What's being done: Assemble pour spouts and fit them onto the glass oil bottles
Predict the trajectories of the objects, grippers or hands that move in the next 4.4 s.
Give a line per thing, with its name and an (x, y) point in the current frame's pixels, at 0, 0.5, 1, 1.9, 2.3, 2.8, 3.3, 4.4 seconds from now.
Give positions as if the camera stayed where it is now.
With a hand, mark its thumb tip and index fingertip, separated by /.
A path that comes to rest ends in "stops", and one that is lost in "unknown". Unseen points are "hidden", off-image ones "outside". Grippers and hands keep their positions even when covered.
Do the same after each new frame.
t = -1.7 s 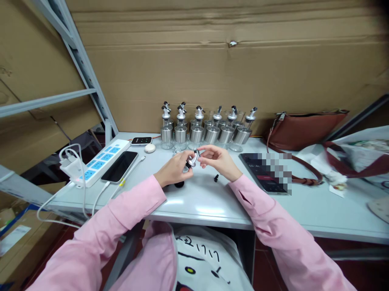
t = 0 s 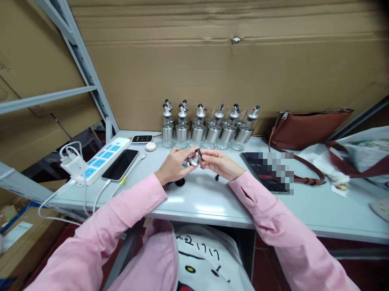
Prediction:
silver pour spout: (194, 159) (195, 161) (195, 160) (195, 162) (195, 161) (206, 149) (212, 145) (218, 142)
black spout lever: (199, 153) (199, 154) (200, 153) (199, 155) (200, 155) (211, 140) (217, 137) (224, 133)
left hand: (196, 166)/(199, 149) (196, 167)/(199, 151) (196, 165)/(200, 148) (195, 167)/(201, 152) (196, 166)/(203, 149) (190, 139)/(188, 122) (195, 100)/(205, 100) unknown
right hand: (202, 158)/(196, 155) (201, 159)/(196, 157) (203, 159)/(198, 155) (201, 161)/(199, 160) (201, 160)/(198, 158) (210, 142)/(207, 144) (216, 140)/(214, 141) (222, 134)/(222, 137)

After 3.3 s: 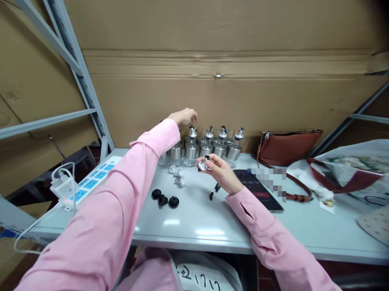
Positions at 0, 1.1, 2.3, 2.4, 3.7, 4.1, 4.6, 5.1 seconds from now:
silver pour spout: (203, 166) (208, 162) (212, 165) (211, 165) (200, 173) (194, 131) (192, 129) (190, 127)
black spout lever: (207, 158) (213, 154) (217, 152) (216, 152) (202, 160) (196, 124) hidden hidden
glass oil bottle with steel sleeve: hidden hidden (197, 195) (197, 196) (193, 197) (192, 156) (189, 152) hidden
right hand: (206, 161)/(205, 161) (211, 156)/(212, 158) (220, 155)/(218, 148) (219, 156)/(216, 149) (206, 171)/(201, 157) (220, 165)/(217, 153) (215, 166)/(212, 158) (216, 166)/(212, 160)

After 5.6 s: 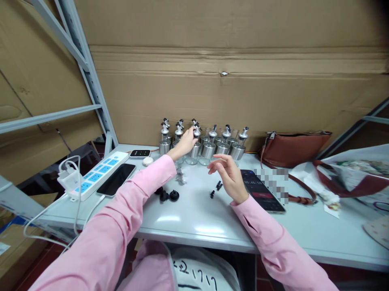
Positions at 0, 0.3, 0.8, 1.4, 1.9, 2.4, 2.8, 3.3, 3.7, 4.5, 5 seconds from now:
silver pour spout: hidden hidden (172, 167) (195, 175) (197, 178) (196, 180) (195, 180) (196, 180) (196, 179) (195, 176) (198, 180)
small black spout cap: hidden hidden hidden hidden hidden hidden (216, 187) (204, 176) (201, 174) (200, 169) (203, 174)
left hand: (196, 139)/(197, 129) (181, 151)/(186, 150) (172, 165)/(173, 166) (192, 178)/(192, 179) (193, 181)/(194, 181) (191, 183)/(191, 184) (190, 182)/(190, 184) (191, 182)/(192, 185) (192, 182)/(191, 185) (190, 179)/(192, 181) (193, 182)/(195, 184)
right hand: (216, 164)/(214, 158) (207, 161)/(205, 160) (206, 158)/(204, 159) (202, 171)/(201, 169) (199, 178)/(199, 173) (211, 190)/(207, 184) (214, 195)/(210, 192) (204, 178)/(205, 175) (203, 173)/(201, 172) (202, 168)/(197, 171) (202, 174)/(199, 176)

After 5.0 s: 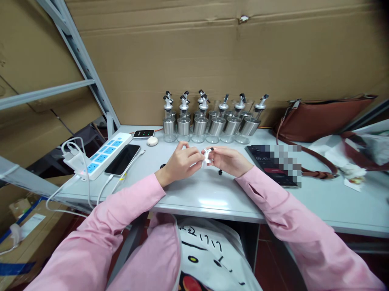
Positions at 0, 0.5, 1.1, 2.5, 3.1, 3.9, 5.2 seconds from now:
round black spout base: hidden hidden (170, 167) (194, 148) (197, 154) (197, 156) (200, 152)
clear plastic spout tube: hidden hidden hidden hidden hidden (179, 154) (195, 152)
left hand: (201, 159)/(203, 161) (200, 158)/(203, 157) (171, 186)/(181, 168) (199, 154)/(195, 149) (200, 159)/(198, 156) (178, 158)/(178, 157) (198, 152)/(193, 156)
right hand: (211, 150)/(207, 153) (206, 155)/(205, 156) (208, 150)/(206, 152) (208, 154)/(201, 152) (204, 158)/(201, 155) (204, 157)/(202, 157) (209, 153)/(205, 152)

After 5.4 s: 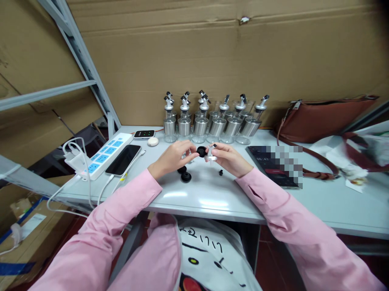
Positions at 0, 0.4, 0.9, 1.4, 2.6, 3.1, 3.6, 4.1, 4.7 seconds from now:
silver pour spout: (211, 154) (219, 141) (217, 142) (213, 145) (200, 145) (199, 146) (200, 147) (204, 147) (214, 144)
small black spout cap: (215, 145) (229, 134) hidden hidden hidden hidden hidden hidden hidden
round black spout base: (202, 151) (201, 146) (202, 147) (205, 148) (199, 150) (199, 152) (199, 153) (202, 151) (211, 146)
clear plastic spout tube: (196, 154) (194, 149) (195, 151) (198, 152) (199, 159) (200, 160) (201, 161) hidden hidden
left hand: (198, 154)/(194, 155) (194, 149)/(192, 153) (195, 151)/(195, 154) (197, 153)/(196, 156) (196, 158)/(199, 146) (198, 160)/(197, 152) (199, 160)/(198, 153) (198, 156)/(208, 144) (220, 172)/(223, 160)
right hand: (210, 152)/(207, 152) (219, 139)/(218, 141) (217, 141)/(215, 139) (213, 145)/(211, 141) (201, 159)/(201, 146) (202, 159)/(201, 150) (203, 159)/(204, 152) (204, 157)/(203, 144) (203, 154)/(208, 145)

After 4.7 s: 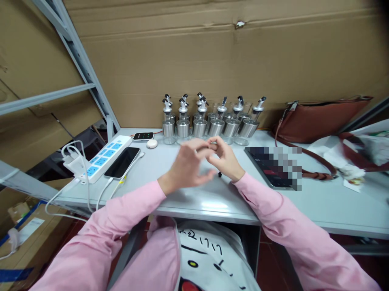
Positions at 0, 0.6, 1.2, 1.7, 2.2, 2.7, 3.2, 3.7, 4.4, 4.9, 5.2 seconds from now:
silver pour spout: (213, 145) (204, 142) (204, 144) (203, 146) (204, 150) (204, 151) (203, 151) (202, 151) (204, 145) (204, 145) (202, 143)
round black spout base: (210, 148) (203, 146) (203, 146) (202, 150) (203, 153) (204, 155) (202, 155) (202, 154) (204, 149) (204, 149) (201, 146)
left hand: (219, 173)/(221, 161) (265, 191)/(270, 196) (193, 142)/(191, 142) (200, 153)/(194, 157) (201, 159)/(194, 161) (200, 161)/(193, 161) (200, 159)/(192, 162) (201, 159)/(191, 162) (200, 154)/(198, 153) (208, 153)/(206, 144) (205, 151)/(206, 143)
right hand: (202, 156)/(206, 146) (205, 152)/(204, 142) (204, 151)/(205, 143) (203, 154)/(200, 145) (204, 160)/(203, 151) (206, 162)/(207, 154) (204, 160)/(205, 154) (204, 159)/(205, 153) (202, 155)/(206, 147) (208, 153)/(207, 146) (212, 151)/(205, 145)

